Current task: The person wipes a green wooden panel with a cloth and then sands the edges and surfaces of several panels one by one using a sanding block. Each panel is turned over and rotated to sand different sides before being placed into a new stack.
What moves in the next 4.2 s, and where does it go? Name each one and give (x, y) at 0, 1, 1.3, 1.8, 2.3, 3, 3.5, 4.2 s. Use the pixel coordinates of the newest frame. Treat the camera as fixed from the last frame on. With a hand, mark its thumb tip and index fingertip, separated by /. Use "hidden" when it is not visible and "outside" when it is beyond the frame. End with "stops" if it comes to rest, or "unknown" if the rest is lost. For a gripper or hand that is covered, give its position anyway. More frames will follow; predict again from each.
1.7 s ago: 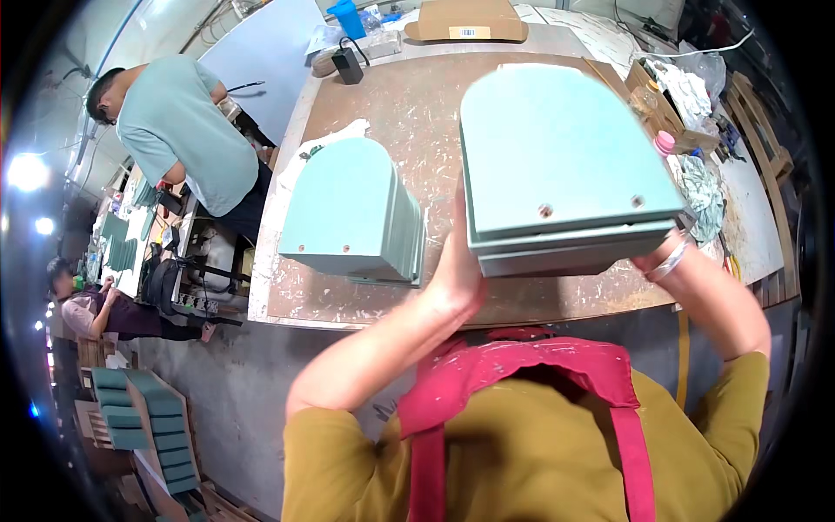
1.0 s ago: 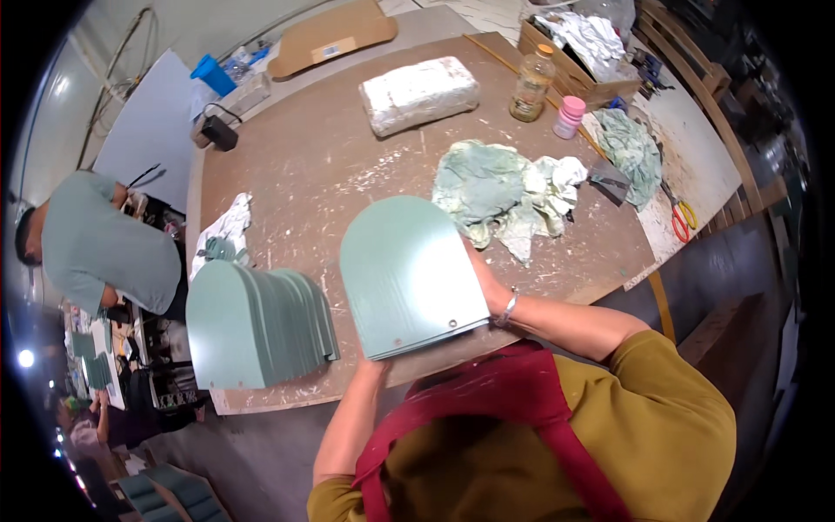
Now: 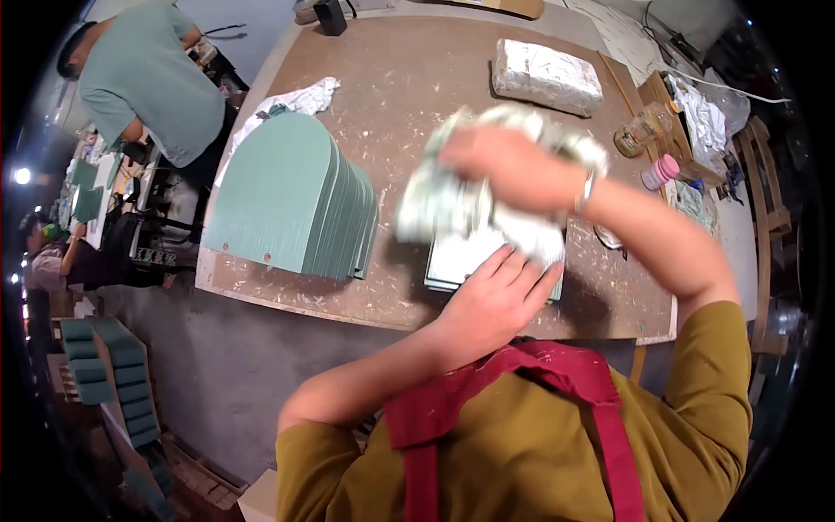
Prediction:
green-stained white cloth: (483, 185) (598, 165) (521, 152) (558, 198) (620, 175) (617, 179) (617, 179) (613, 172)
left hand: (522, 306)/(550, 268) (478, 209)/(462, 152) (465, 202)/(443, 164) (444, 197)/(431, 161) (448, 197)/(434, 160) (432, 202)/(415, 159) (444, 201)/(424, 154) (435, 206)/(421, 156)
right hand: (461, 183)/(445, 166) (576, 118)/(572, 105) (516, 141)/(511, 126) (569, 165)/(569, 157) (631, 199)/(635, 189) (655, 262)/(673, 245) (654, 257)/(661, 252) (611, 189)/(625, 161)

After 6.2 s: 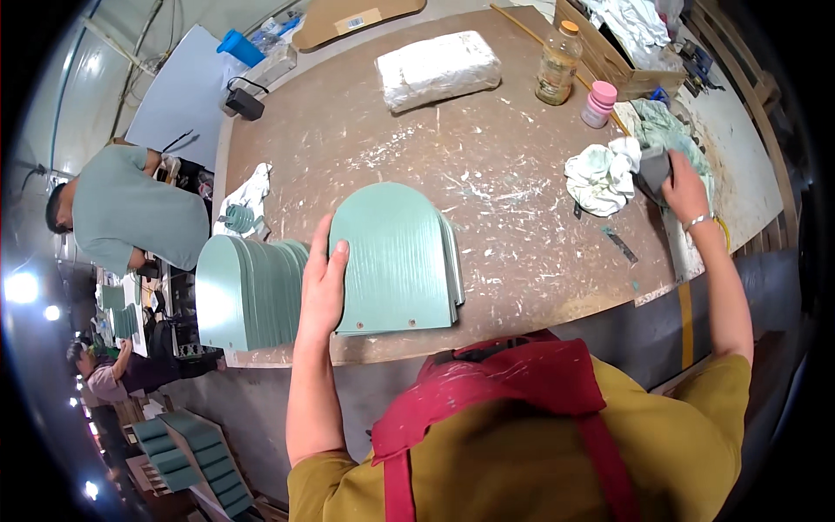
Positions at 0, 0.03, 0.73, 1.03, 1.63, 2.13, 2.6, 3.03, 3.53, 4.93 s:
green arched wooden panel: (389, 258) (389, 258) (389, 258) (389, 258) (393, 250) (392, 251) (383, 258) (389, 260) (390, 270) (329, 265)
gray sanding block: (654, 174) (652, 177) (556, 239) (543, 266) (444, 233) (424, 148) (348, 186) (313, 197) (317, 264) (434, 163)
left hand: (340, 244)/(328, 217) (342, 243)/(329, 216) (430, 333)/(438, 272) (433, 322)/(420, 247) (437, 322)/(416, 247) (441, 323)/(420, 250) (441, 322)/(419, 251) (447, 323)/(441, 269) (449, 318)/(443, 272) (298, 263)/(296, 268)
right hand: (669, 176)/(670, 151) (664, 186)/(666, 159) (574, 256)/(580, 217) (535, 285)/(550, 244) (448, 248)/(453, 191) (418, 155)/(431, 125) (356, 201)/(363, 168) (333, 216)/(329, 190) (338, 250)/(327, 238) (444, 133)/(427, 124)

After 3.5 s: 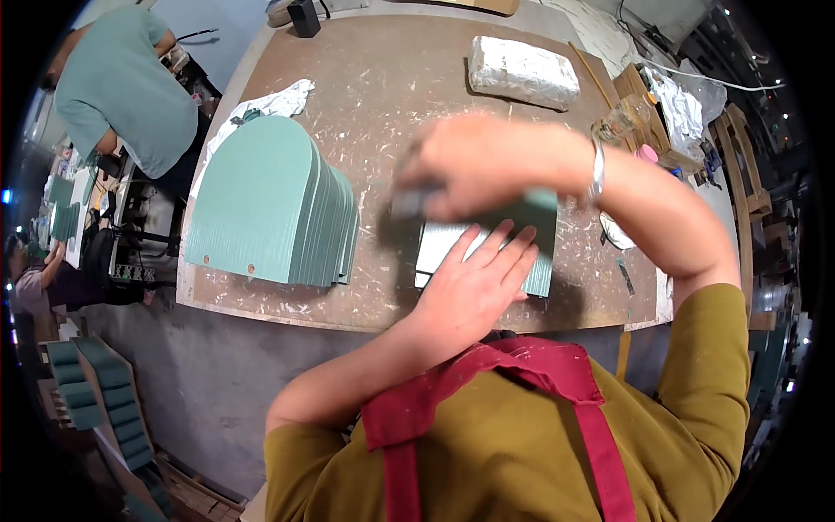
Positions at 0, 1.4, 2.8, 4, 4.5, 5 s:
green arched wooden panel: (488, 232) (523, 198) (496, 227) stops
gray sanding block: (416, 198) (571, 150) (562, 215) (492, 145) (445, 115) (435, 129)
left hand: (519, 297)/(529, 250) (484, 180)/(467, 185) (477, 236)/(488, 190) (478, 237)/(487, 191) (533, 304)/(551, 245) (539, 304)/(555, 246)
right hand: (441, 192)/(419, 175) (595, 133)/(558, 116) (554, 252)/(560, 199) (501, 147)/(501, 124) (455, 139)/(455, 115) (443, 158)/(431, 132)

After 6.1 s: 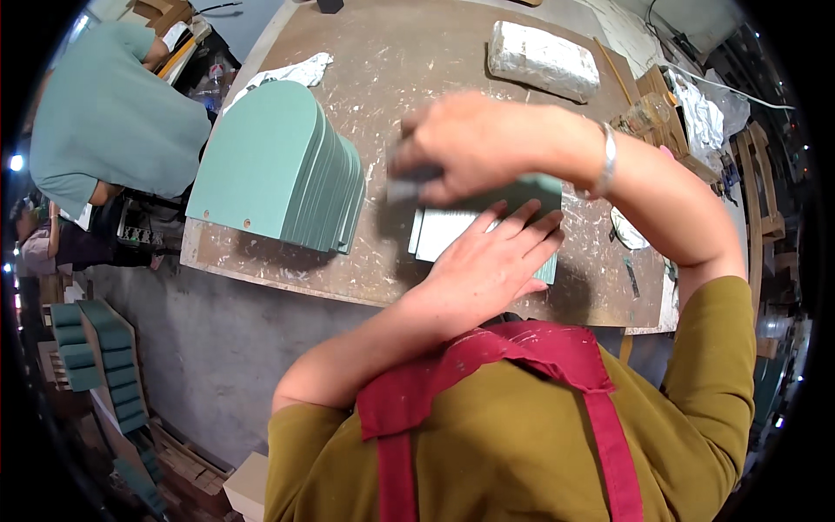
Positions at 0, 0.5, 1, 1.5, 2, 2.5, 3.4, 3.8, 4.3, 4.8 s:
green arched wooden panel: (487, 211) (496, 202) (484, 198) (484, 181) (558, 126) (554, 165) (581, 184) stops
green arched wooden panel: hidden hidden hidden (448, 225) (448, 225) (448, 225) (448, 225) (463, 209) (467, 210) (472, 213)
gray sanding block: (414, 184) (564, 92) (574, 287) (614, 269) (634, 247) (624, 241) (604, 214) (541, 180) (543, 213) (551, 220)
left hand: (539, 287)/(554, 234) (516, 165)/(521, 121) (512, 134)/(491, 124) (499, 88)/(480, 87) (581, 74)/(571, 76) (578, 115)/(566, 118) (583, 94)/(576, 63) (489, 155)/(490, 126) stops
right hand: (435, 212)/(405, 191) (541, 119)/(532, 68) (562, 315)/(552, 279) (607, 269)/(614, 239) (648, 237)/(633, 232) (630, 233)/(626, 220) (607, 221)/(613, 189) (529, 224)/(535, 172) (529, 241)/(539, 185) (540, 237)/(550, 185)

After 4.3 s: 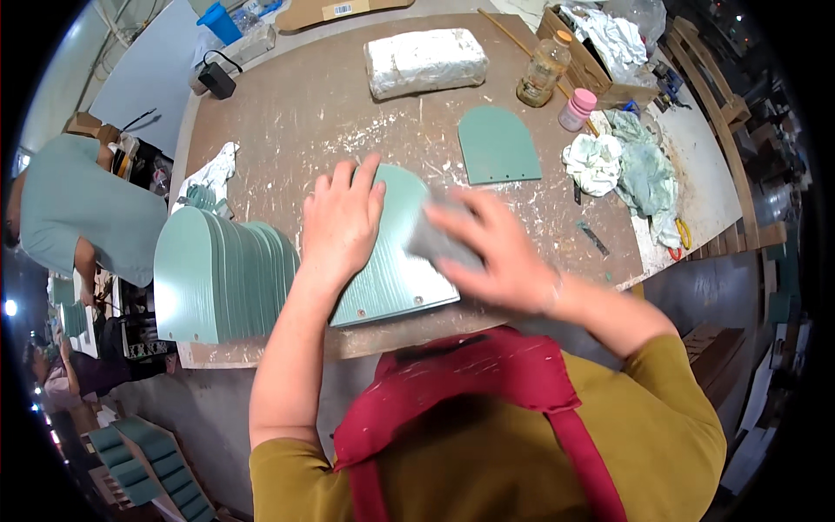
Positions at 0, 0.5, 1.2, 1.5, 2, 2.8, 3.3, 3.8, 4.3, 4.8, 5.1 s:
green arched wooden panel: (390, 245) (396, 246) (388, 239) (394, 240) (404, 236) (404, 247) (414, 259) (399, 233) (387, 237) (342, 211) (335, 209)
gray sanding block: (446, 232) (457, 236) (442, 149) (384, 141) (344, 166) (319, 257) (320, 300) (289, 188) (300, 194) (492, 125) (465, 152)
left hand: (380, 190)/(374, 160) (383, 189)/(372, 159) (430, 266)/(407, 197) (458, 314)/(453, 252) (461, 301)/(458, 250) (464, 294)/(458, 246) (467, 293)/(461, 245) (460, 297)/(459, 246) (456, 303)/(445, 231) (317, 242)/(295, 201) (279, 237)/(264, 203)
right hand: (443, 264)/(430, 207) (451, 257)/(444, 200) (430, 158)/(428, 129) (375, 151)/(383, 132) (333, 175)/(343, 151) (322, 254)/(306, 236) (335, 287)/(314, 278) (320, 224)/(304, 209) (317, 209)/(295, 180) (494, 118)/(466, 85) (478, 134)/(451, 112)

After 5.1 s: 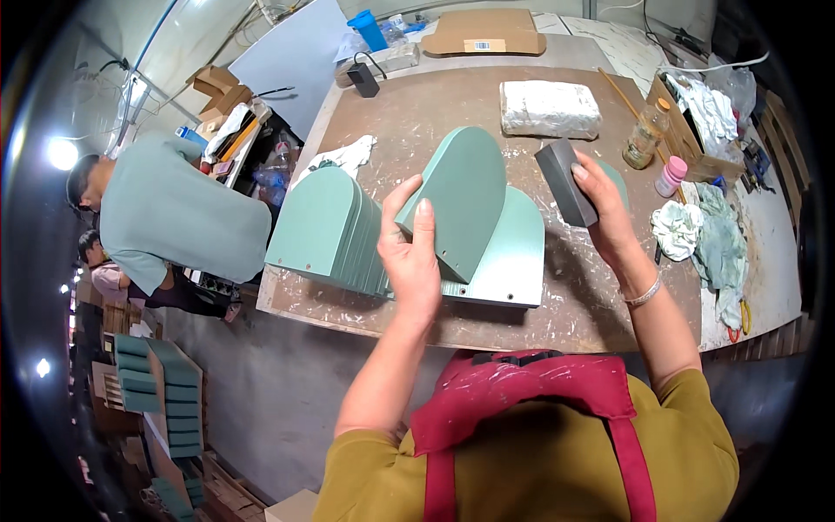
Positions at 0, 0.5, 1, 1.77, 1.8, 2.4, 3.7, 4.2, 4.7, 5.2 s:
green arched wooden panel: (459, 202) (492, 248) (492, 251) (493, 255) (492, 256) (492, 249) (501, 237) (502, 238) (505, 239) (493, 247)
gray sanding block: (566, 183) (555, 187) (423, 263) (455, 215) (453, 223) (482, 185) (547, 204) (569, 283) (579, 301) (603, 290)
left hand: (419, 202)/(410, 177) (436, 245)/(429, 225) (533, 324)/(535, 276) (536, 329)/(536, 278) (535, 330)/(536, 279) (523, 329)/(529, 277) (518, 315)/(528, 238) (506, 238)/(510, 203) (507, 236)/(514, 200) (523, 193)/(506, 182)
right hand: (577, 169)/(561, 151) (569, 171)/(556, 162) (437, 263)/(423, 239) (458, 225)/(459, 199) (462, 217)/(465, 193) (487, 181)/(500, 168) (551, 221)/(552, 182) (559, 302)/(565, 257) (560, 328)/(568, 285) (596, 307)/(609, 272)

